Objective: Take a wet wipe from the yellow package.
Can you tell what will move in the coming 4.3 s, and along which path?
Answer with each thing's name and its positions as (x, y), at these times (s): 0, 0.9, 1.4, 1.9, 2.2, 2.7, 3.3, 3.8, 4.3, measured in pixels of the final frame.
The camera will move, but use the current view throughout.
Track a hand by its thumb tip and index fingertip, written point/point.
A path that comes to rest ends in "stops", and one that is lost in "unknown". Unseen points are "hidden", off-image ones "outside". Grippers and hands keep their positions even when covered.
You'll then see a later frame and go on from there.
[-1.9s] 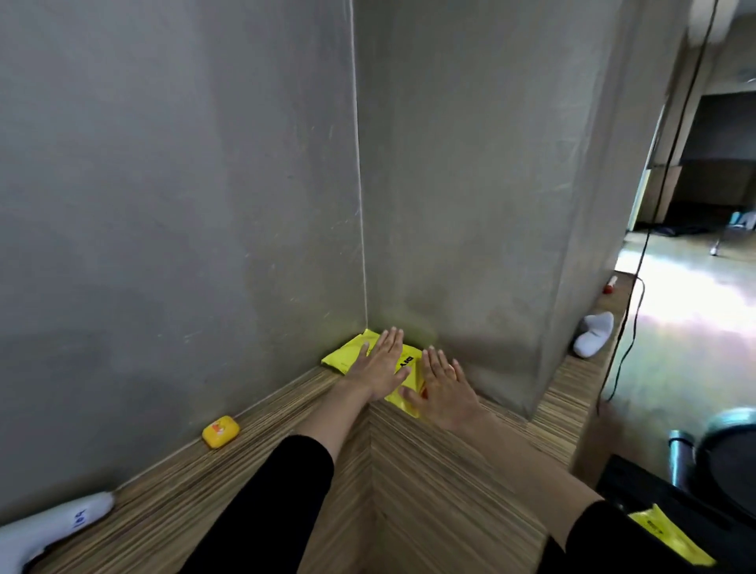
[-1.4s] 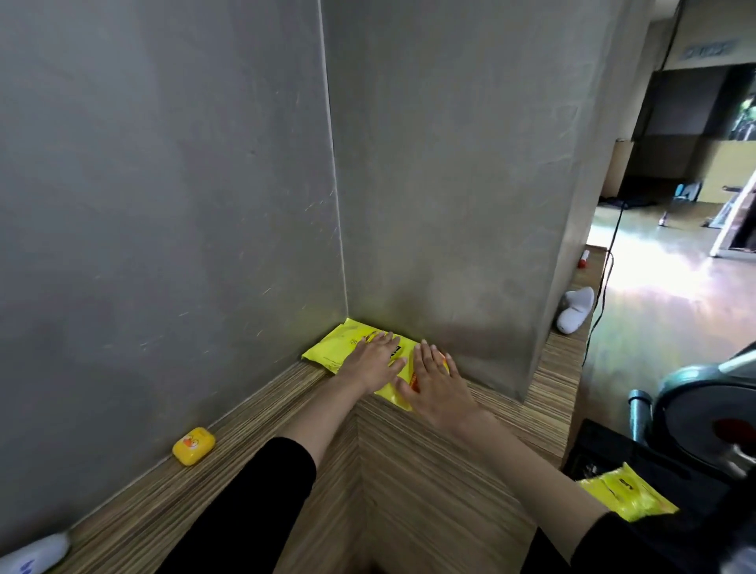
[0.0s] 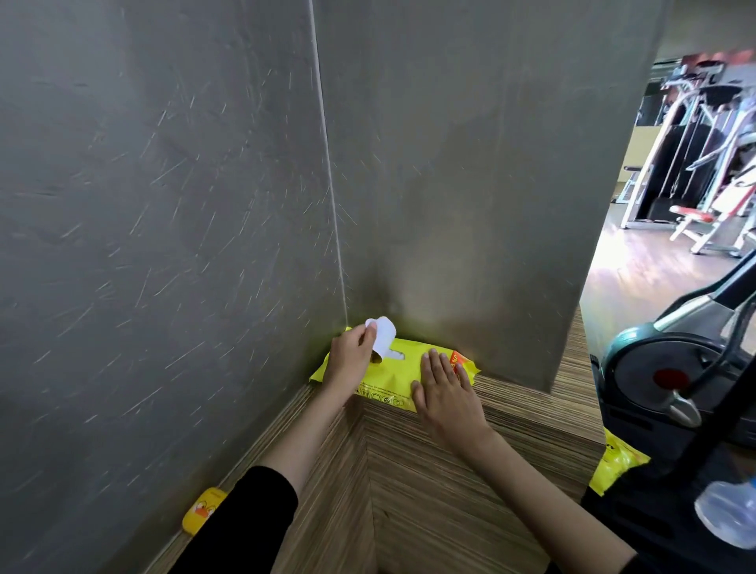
white wet wipe: (396, 355) (385, 353) (386, 349) (389, 345) (390, 346) (386, 352) (389, 349) (397, 324) (394, 338)
left hand: (371, 322)/(365, 348) (349, 322)/(346, 347) stops
right hand: (417, 381)/(427, 350) (383, 343)/(401, 336) (387, 340)/(399, 344) (397, 331)/(401, 337) (398, 339)/(396, 344) (390, 345)/(388, 351) (402, 346)/(399, 351) (411, 313)/(414, 318) (389, 345)/(394, 323)

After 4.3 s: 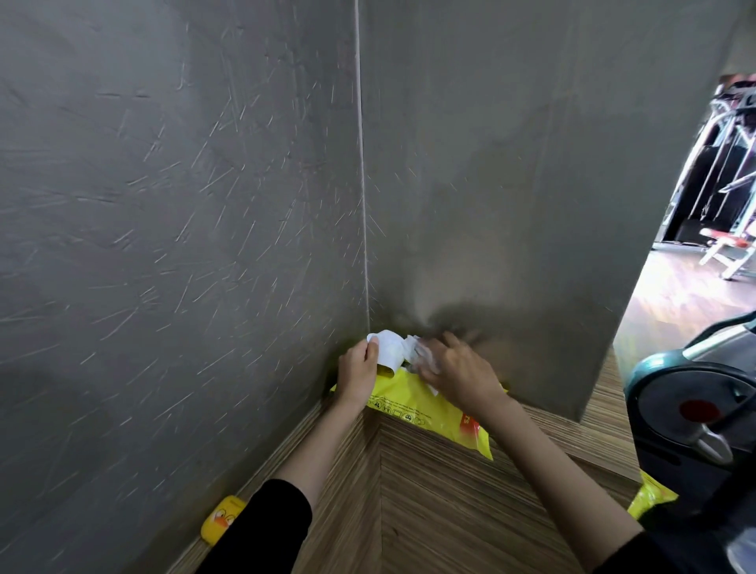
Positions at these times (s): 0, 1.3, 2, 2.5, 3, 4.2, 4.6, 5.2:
white wet wipe: (419, 354) (466, 342) (447, 364) (416, 394) (421, 396) (432, 387) (433, 389) (466, 375)
left hand: (371, 337)/(370, 362) (453, 376)/(442, 358) (428, 393)/(421, 355) (423, 425)/(410, 355) (424, 429)/(407, 370) (433, 409)/(417, 354) (419, 373)/(412, 373) (427, 381)/(432, 335)
right hand: (413, 361)/(419, 338) (481, 340)/(478, 355) (449, 346)/(455, 359) (425, 457)/(433, 403) (437, 417)/(450, 417) (443, 370)/(445, 381) (428, 392)/(425, 370) (496, 403)/(463, 359)

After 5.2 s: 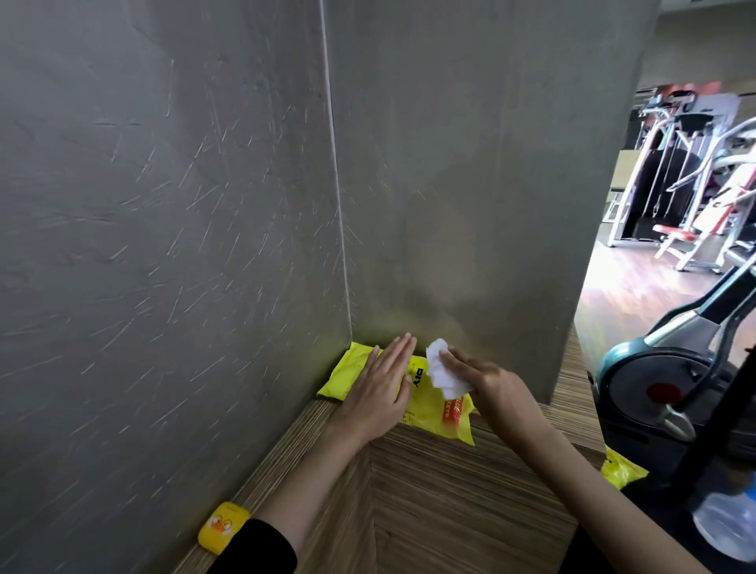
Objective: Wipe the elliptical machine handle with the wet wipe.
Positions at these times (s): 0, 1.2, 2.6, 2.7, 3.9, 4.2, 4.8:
white wet wipe: (445, 368) outside hidden hidden hidden hidden hidden
left hand: (409, 376)/(412, 334) outside unknown
right hand: (474, 392)/(441, 353) outside unknown

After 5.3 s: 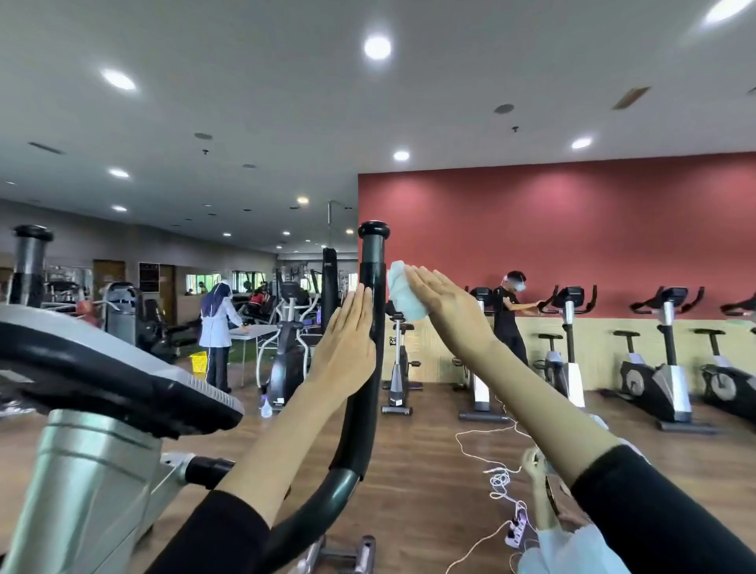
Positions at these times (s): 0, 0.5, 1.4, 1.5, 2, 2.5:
white wet wipe: (406, 290) (397, 229) (362, 228) stops
left hand: (366, 329)/(363, 286) (366, 300)/(364, 259) (362, 296)/(365, 257) (362, 297)/(365, 258) (357, 303)/(366, 268) (357, 307)/(367, 271)
right hand: (443, 309)/(412, 267) (427, 242)/(403, 207) (367, 237)/(361, 215) (371, 240)/(366, 214) (367, 237)/(357, 222) (364, 226)/(362, 211)

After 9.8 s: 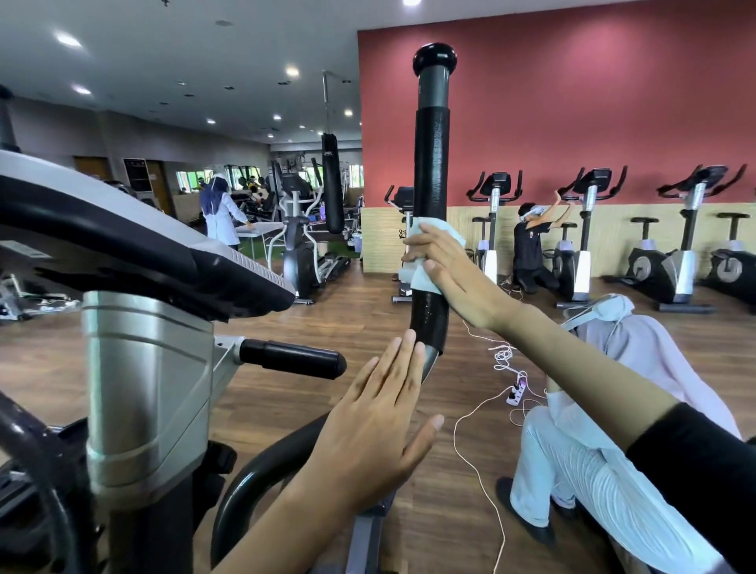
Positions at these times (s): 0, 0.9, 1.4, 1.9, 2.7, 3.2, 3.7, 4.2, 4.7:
white wet wipe: (430, 253) (425, 281) (423, 330) (415, 344) (407, 368) (407, 374) (372, 402) (407, 379) (319, 436)
left hand: (433, 409)/(414, 344) (417, 434)/(390, 360) (403, 440)/(374, 366) (389, 458)/(353, 383) (361, 461)/(336, 397) (361, 460)/(337, 394) (301, 499)/(275, 425) (282, 514)/(251, 437) (256, 557)/(226, 470)
right hand: (429, 257)/(405, 262) (428, 286)/(406, 288) (415, 332)/(401, 326) (408, 348)/(394, 337) (389, 377)/(385, 356) (389, 386)/(387, 355) (344, 404)/(352, 388) (386, 384)/(392, 363) (289, 439)/(307, 417)

